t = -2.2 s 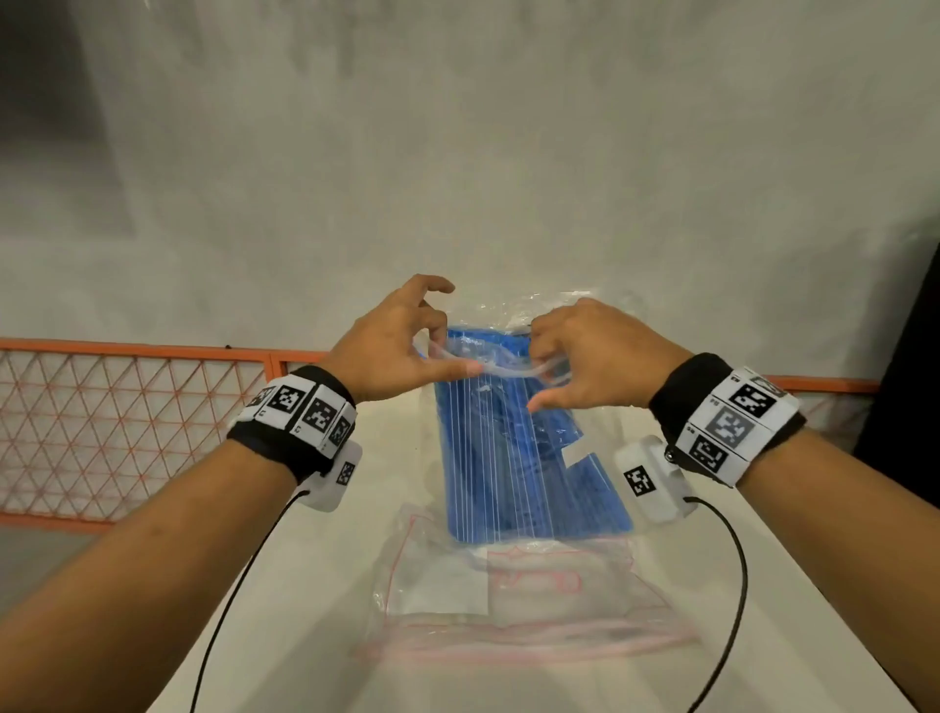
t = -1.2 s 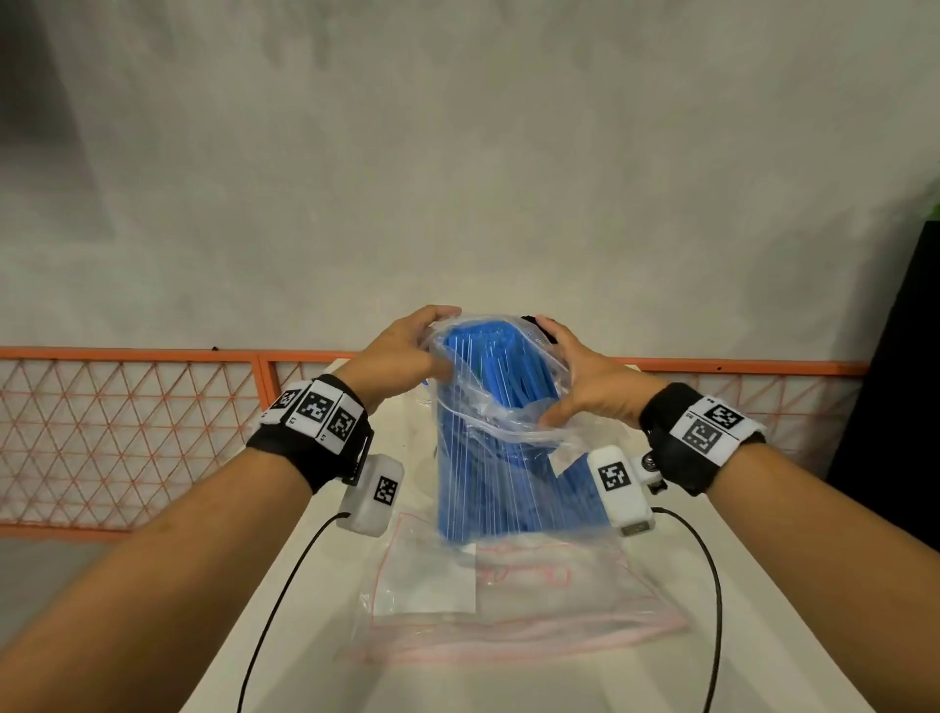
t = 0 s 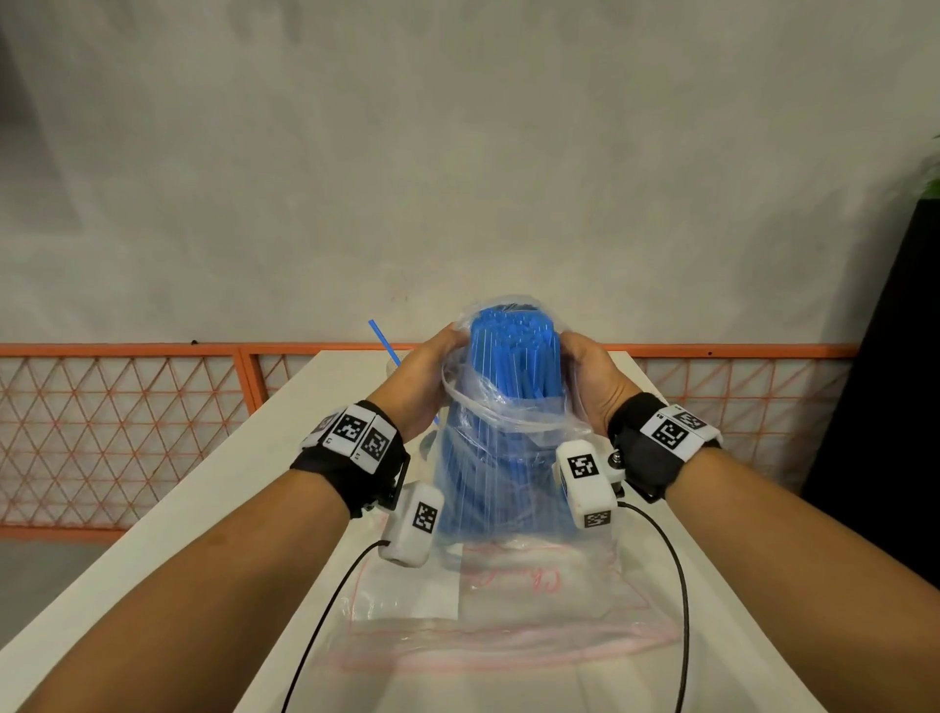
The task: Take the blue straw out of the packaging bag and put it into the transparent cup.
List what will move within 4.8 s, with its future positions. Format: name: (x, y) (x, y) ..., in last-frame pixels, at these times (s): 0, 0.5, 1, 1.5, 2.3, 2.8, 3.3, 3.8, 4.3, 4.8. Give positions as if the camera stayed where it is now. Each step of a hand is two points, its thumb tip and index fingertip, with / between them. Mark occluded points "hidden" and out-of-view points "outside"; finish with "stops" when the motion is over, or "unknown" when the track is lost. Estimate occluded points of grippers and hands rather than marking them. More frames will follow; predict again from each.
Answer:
clear plastic bag of blue straws: (508, 423) (508, 426) (505, 427) (506, 435) (506, 444) (507, 439) (512, 439) (515, 439) (511, 421) (517, 448)
left hand: (468, 341)/(496, 343) (474, 315)/(493, 328) (469, 329)/(484, 341) (450, 372)/(465, 364) (458, 418)/(476, 354) (509, 459)/(462, 327) (517, 438)/(480, 337) (518, 427)/(506, 371) (517, 406)/(514, 356) (527, 425)/(508, 358)
right hand: (541, 335)/(503, 337) (544, 317)/(508, 326) (535, 322)/(502, 331) (529, 354)/(512, 374) (547, 416)/(531, 419) (540, 399)/(527, 403) (546, 374)/(527, 376) (518, 470)/(519, 364) (508, 429)/(521, 336) (518, 435)/(521, 370)

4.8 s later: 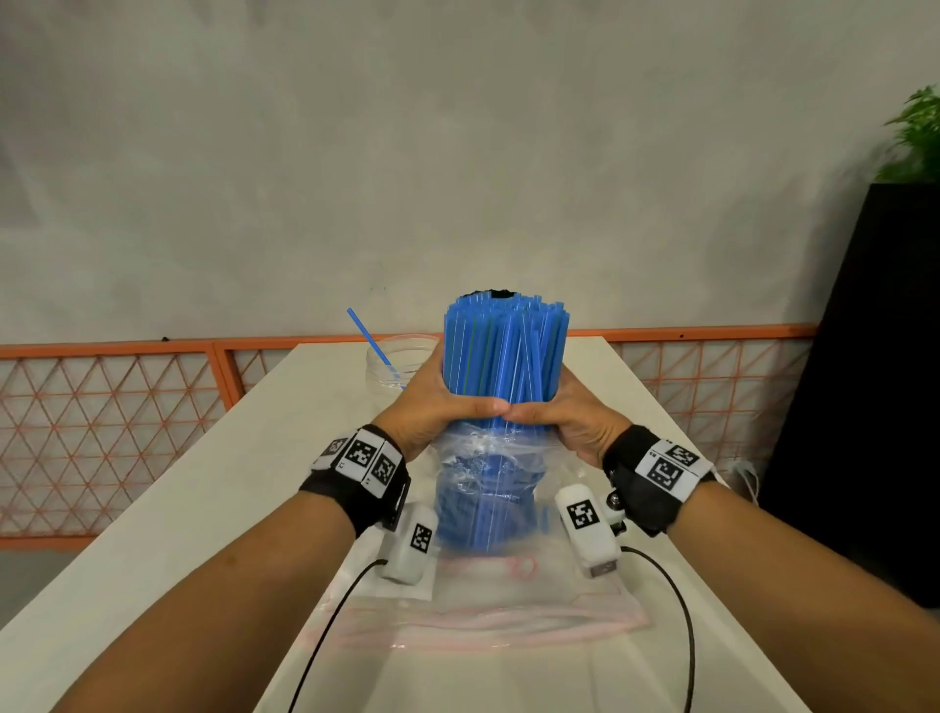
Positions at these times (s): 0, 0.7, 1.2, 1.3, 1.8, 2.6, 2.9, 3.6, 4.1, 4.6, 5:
small bunch of blue straws: hidden hidden hidden hidden hidden (457, 399) (452, 386) (441, 354) (417, 287) (353, 217) (347, 296)
left hand: (507, 404)/(487, 341) (510, 375)/(478, 300) (512, 379)/(476, 313) (515, 379)/(481, 318) (514, 367)/(491, 323) (477, 351)/(466, 347) (481, 319)/(478, 316) (459, 301)/(457, 308) (416, 215)/(416, 222) (352, 136)/(353, 142) (352, 225)/(357, 223)
right hand: (499, 414)/(500, 352) (506, 387)/(502, 329) (502, 393)/(503, 335) (497, 396)/(497, 339) (505, 384)/(510, 338) (518, 359)/(522, 333) (524, 364)/(530, 334) (524, 368)/(531, 334) (525, 367)/(531, 333) (521, 359)/(529, 328) (526, 354)/(530, 333)

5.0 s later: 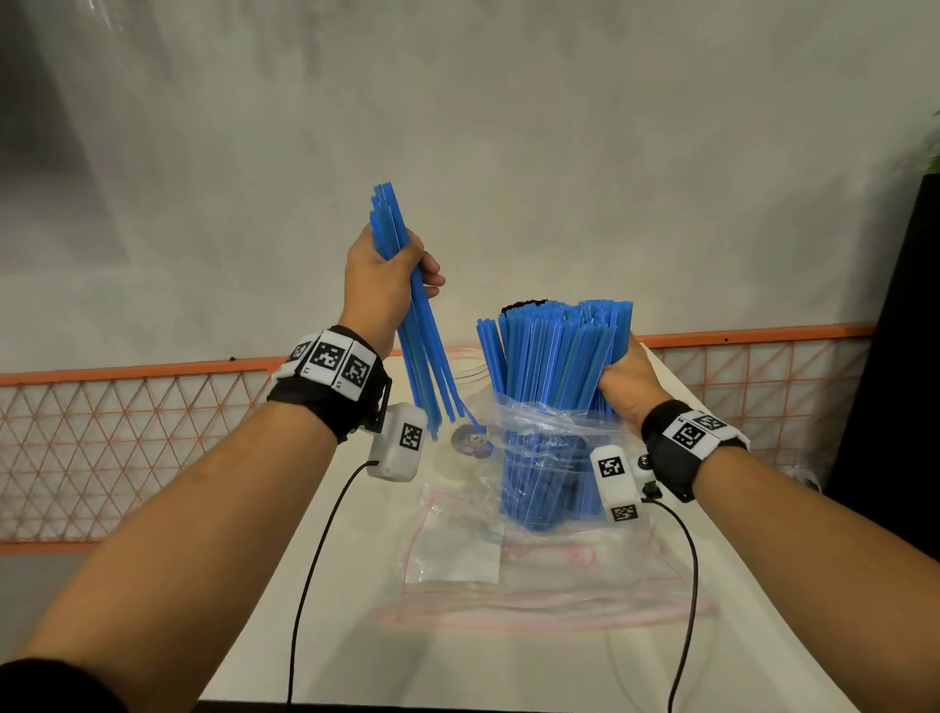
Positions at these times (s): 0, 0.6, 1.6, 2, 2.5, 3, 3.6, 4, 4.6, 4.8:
small bunch of blue straws: (413, 309) (431, 401) (439, 420) (435, 426) (434, 401) (450, 308) (473, 394) stops
left hand: (411, 248)/(416, 246) (453, 358)/(451, 365) (466, 370)/(463, 378) (465, 372)/(446, 399) (466, 369)/(446, 395) (476, 294)/(463, 308) (450, 292)/(441, 275) (511, 371)/(496, 347) (520, 336)/(520, 343) (521, 331)/(516, 340)

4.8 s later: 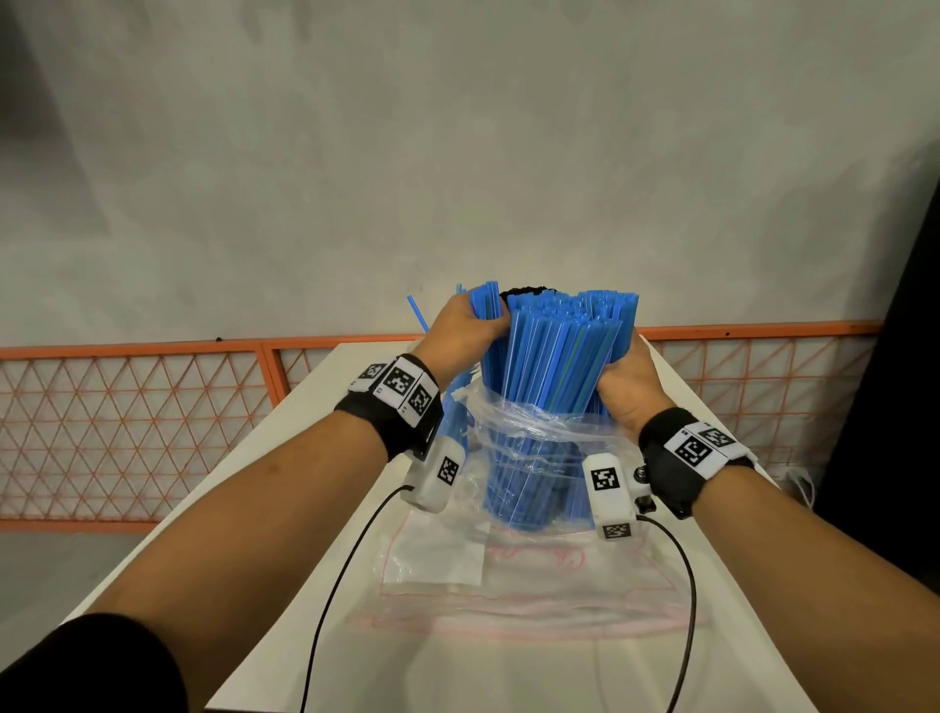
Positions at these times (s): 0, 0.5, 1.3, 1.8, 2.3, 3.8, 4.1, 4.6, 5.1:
small bunch of blue straws: (496, 375) (483, 337) (404, 299) (441, 408) (436, 408) (455, 383) (455, 383) hidden hidden
left hand: (515, 319)/(509, 329) (488, 251)/(487, 283) (416, 207)/(409, 228) (464, 342)/(453, 370) (466, 372)/(460, 406) (467, 296)/(452, 275) (480, 335)/(469, 324) (515, 325)/(510, 326) (513, 324)/(511, 326)

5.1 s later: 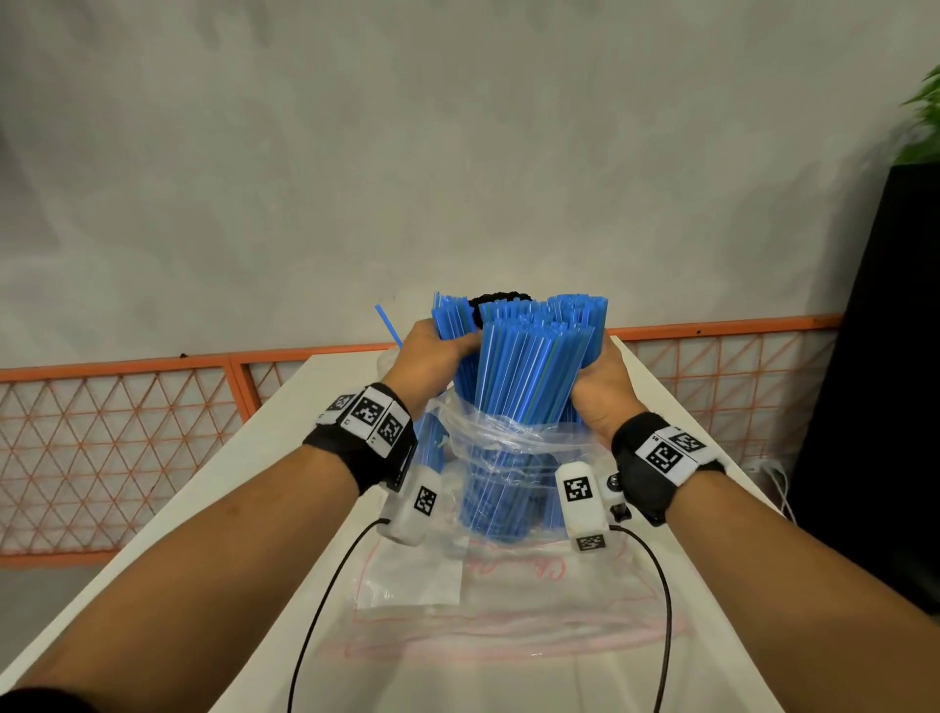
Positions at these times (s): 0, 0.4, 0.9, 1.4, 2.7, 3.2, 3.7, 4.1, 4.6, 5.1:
small bunch of blue straws: (468, 387) (427, 306) (371, 266) (400, 428) (345, 242) (422, 376) (425, 390) (425, 390) hidden hidden
left hand: (483, 332)/(482, 333) (413, 217)/(416, 230) (365, 176)/(361, 181) (413, 359)/(413, 364) (388, 210)/(372, 236) (442, 336)/(433, 335) (454, 278)/(451, 242) (418, 274)/(436, 286) (496, 358)/(482, 325) (492, 325)/(491, 321)
right hand: (533, 353)/(544, 333) (536, 354)/(546, 333) (534, 347)/(544, 327) (543, 342)/(550, 334) (544, 338)/(548, 331) (544, 341)/(549, 333) (550, 339)/(550, 333) (549, 341)/(550, 331) (546, 338)/(547, 333) (553, 335)/(551, 337)

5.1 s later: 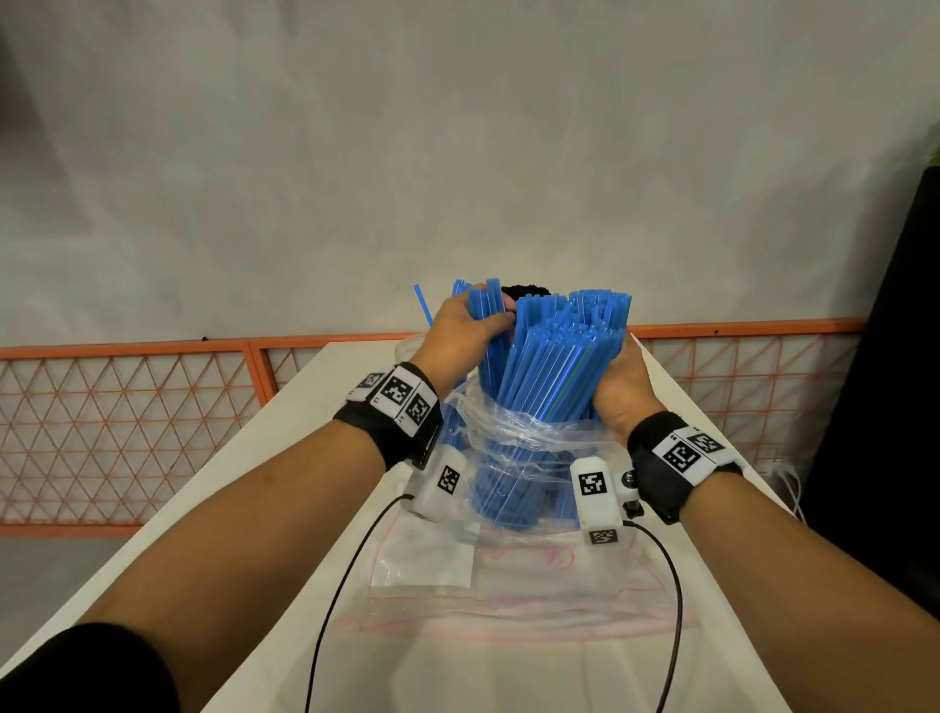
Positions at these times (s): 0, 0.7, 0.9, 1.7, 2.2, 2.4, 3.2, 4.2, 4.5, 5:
small bunch of blue straws: (493, 373) (485, 352) (467, 316) (375, 242) (419, 406) (422, 412) (420, 406) (417, 355) (428, 364) (433, 366)
left hand: (511, 316)/(511, 313) (491, 295)/(492, 309) (467, 255)/(468, 263) (372, 169)/(388, 165) (435, 343)/(440, 348) (448, 351)/(440, 374) (452, 390)/(434, 416) (447, 287)/(439, 303) (456, 282)/(440, 280) (430, 249)/(446, 253)

